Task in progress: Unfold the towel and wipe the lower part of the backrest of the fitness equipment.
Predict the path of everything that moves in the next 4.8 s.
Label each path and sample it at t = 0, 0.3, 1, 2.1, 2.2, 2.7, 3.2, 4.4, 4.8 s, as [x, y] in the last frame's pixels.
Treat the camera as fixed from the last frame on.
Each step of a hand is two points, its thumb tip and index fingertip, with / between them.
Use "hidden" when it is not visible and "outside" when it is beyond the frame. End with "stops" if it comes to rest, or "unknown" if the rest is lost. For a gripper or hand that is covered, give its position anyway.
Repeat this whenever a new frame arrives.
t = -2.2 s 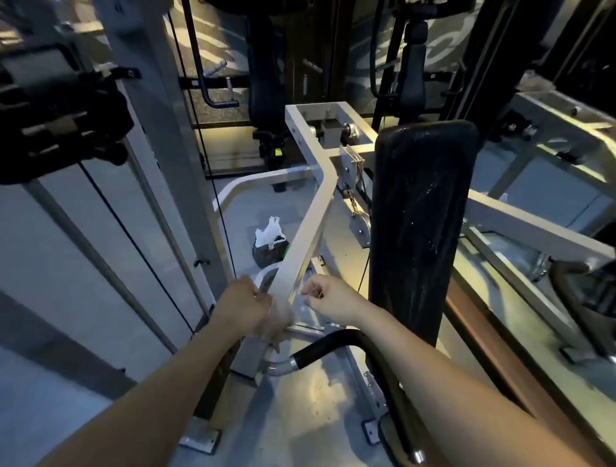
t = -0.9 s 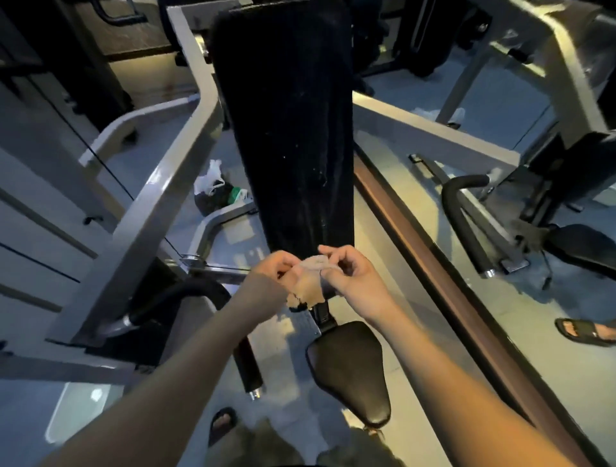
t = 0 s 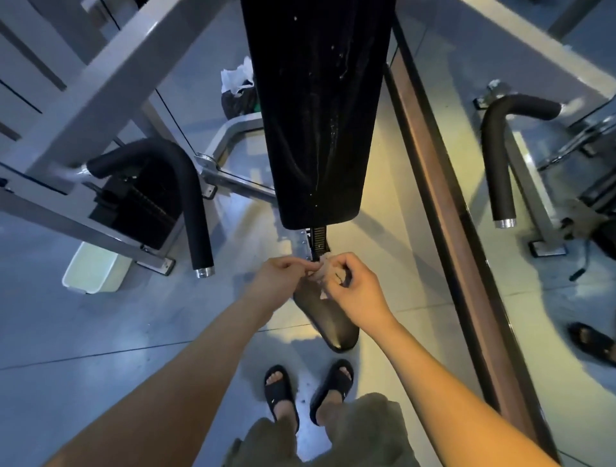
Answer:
small beige towel: [325, 272] [333, 259] [325, 230] [308, 218] [314, 212] [303, 225] [316, 211] [319, 201] [317, 204]
left hand: [302, 266]/[320, 270] [291, 248]/[299, 251] [285, 209]/[277, 203] [272, 206]/[283, 203] stops
right hand: [325, 279]/[328, 269] [333, 263]/[332, 256] [328, 235]/[327, 224] [315, 223]/[313, 214] [320, 219]/[319, 210] [311, 227]/[306, 219] [324, 215]/[319, 207] [326, 205]/[322, 193] [327, 208]/[322, 196]

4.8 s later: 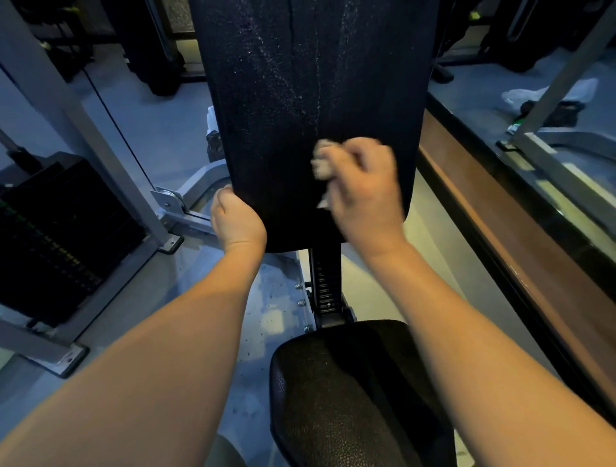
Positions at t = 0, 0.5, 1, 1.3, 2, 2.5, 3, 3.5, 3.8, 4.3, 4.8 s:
small beige towel: [322, 166] [350, 169] [375, 179] [342, 193] [351, 217] [370, 189] [378, 218] [412, 224] [386, 245] [379, 249] [370, 251]
left hand: [225, 196]/[249, 190] [224, 200]/[246, 193] [223, 202]/[245, 194] [218, 198]/[237, 199] [300, 238]/[268, 161] [301, 230]/[272, 159] stops
right hand: [347, 174]/[331, 147] [370, 183]/[359, 153] [385, 191]/[385, 161] [338, 209]/[345, 186] [362, 236]/[355, 219] [385, 210]/[374, 193] [384, 238]/[377, 222] [414, 233]/[413, 215] [403, 245]/[402, 234] [383, 253]/[375, 239] [380, 248]/[376, 246]

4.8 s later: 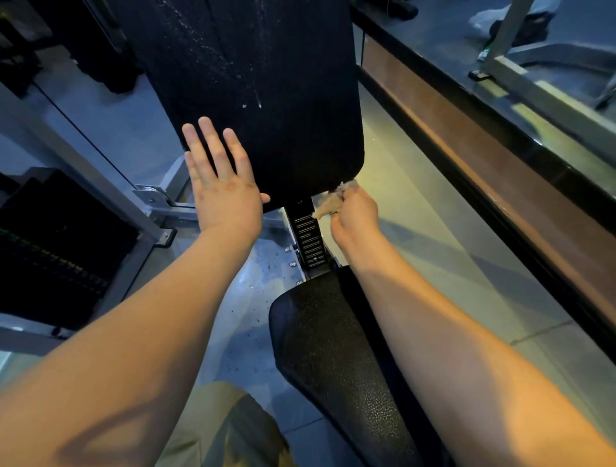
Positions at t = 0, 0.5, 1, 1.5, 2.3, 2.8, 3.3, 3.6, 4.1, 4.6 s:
small beige towel: [335, 198] [328, 197] [330, 192] [295, 206] [246, 202] [264, 252] [227, 229] [231, 222] [231, 221] [265, 219]
left hand: [268, 190]/[223, 129] [267, 189]/[222, 129] [268, 189]/[223, 129] [230, 243]/[228, 223] [212, 255]/[216, 242] [249, 242]/[241, 255] [218, 232]/[222, 225] [233, 221]/[232, 219] [230, 232]/[232, 222] [260, 210]/[266, 241]
right hand: [344, 194]/[337, 193] [334, 192]/[326, 191] [327, 201]/[326, 191] [294, 214]/[292, 208] [257, 211]/[256, 220] [279, 236]/[275, 229] [286, 199]/[286, 141] [287, 198]/[286, 142] [308, 198]/[288, 148] [318, 192]/[291, 152]

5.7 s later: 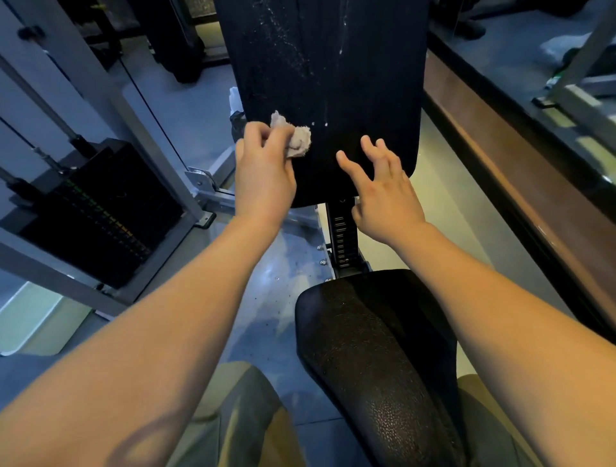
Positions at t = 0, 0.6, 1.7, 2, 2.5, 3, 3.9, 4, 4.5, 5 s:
small beige towel: [293, 138] [326, 126] [308, 163] [299, 107] [357, 79] [311, 87] [306, 120] [307, 117] [332, 127] [299, 111]
left hand: [277, 160]/[288, 134] [309, 151]/[322, 129] [288, 186]/[300, 156] [284, 128]/[293, 106] [343, 101]/[354, 62] [294, 107]/[305, 81] [284, 144]/[295, 119] [283, 139]/[294, 118] [311, 152]/[321, 122] [282, 128]/[295, 96]
right hand: [363, 205]/[347, 152] [364, 207]/[348, 152] [344, 207]/[345, 150] [317, 173]/[353, 106] [321, 179]/[362, 127] [320, 177]/[361, 124] [319, 176]/[359, 118] [320, 175]/[360, 114] [328, 162]/[383, 78] [324, 161]/[380, 79]

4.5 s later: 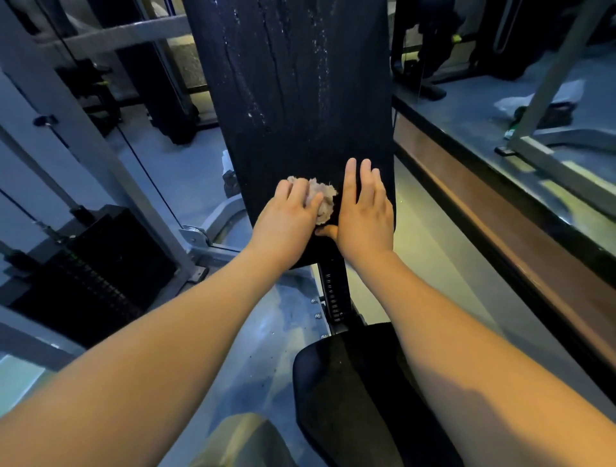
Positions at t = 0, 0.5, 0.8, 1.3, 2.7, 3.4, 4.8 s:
small beige towel: [319, 199] [289, 189] [260, 130] [254, 120] [242, 142] [224, 151] [232, 188]
left hand: [301, 222]/[308, 196] [274, 203]/[284, 178] [241, 154]/[250, 119] [238, 144]/[244, 107] [234, 159]/[240, 142] [228, 157]/[226, 139] [236, 198]/[239, 212]
right hand: [316, 229]/[359, 160] [313, 229]/[356, 161] [315, 230]/[354, 166] [287, 233]/[351, 169] [291, 234]/[327, 172] stops

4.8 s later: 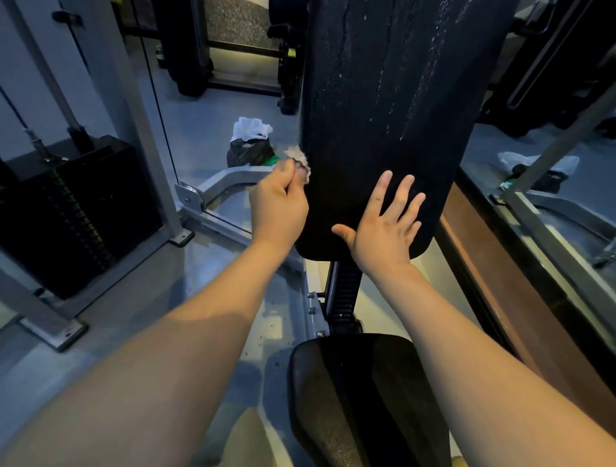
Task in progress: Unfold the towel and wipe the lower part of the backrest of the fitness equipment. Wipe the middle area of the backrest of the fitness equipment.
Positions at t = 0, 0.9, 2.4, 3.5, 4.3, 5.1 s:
small beige towel: [297, 162] [298, 184] [393, 200] [406, 253] [414, 192] [437, 199]
left hand: [298, 173]/[298, 189] [298, 193]/[299, 186] [372, 212]/[408, 197] [409, 247]/[392, 229] [379, 173]/[386, 162] [377, 177]/[386, 160]
right hand: [331, 225]/[390, 176] [332, 225]/[390, 178] [407, 254]/[406, 204] [413, 254]/[416, 234] [413, 203]/[420, 190] [438, 211]/[443, 204]

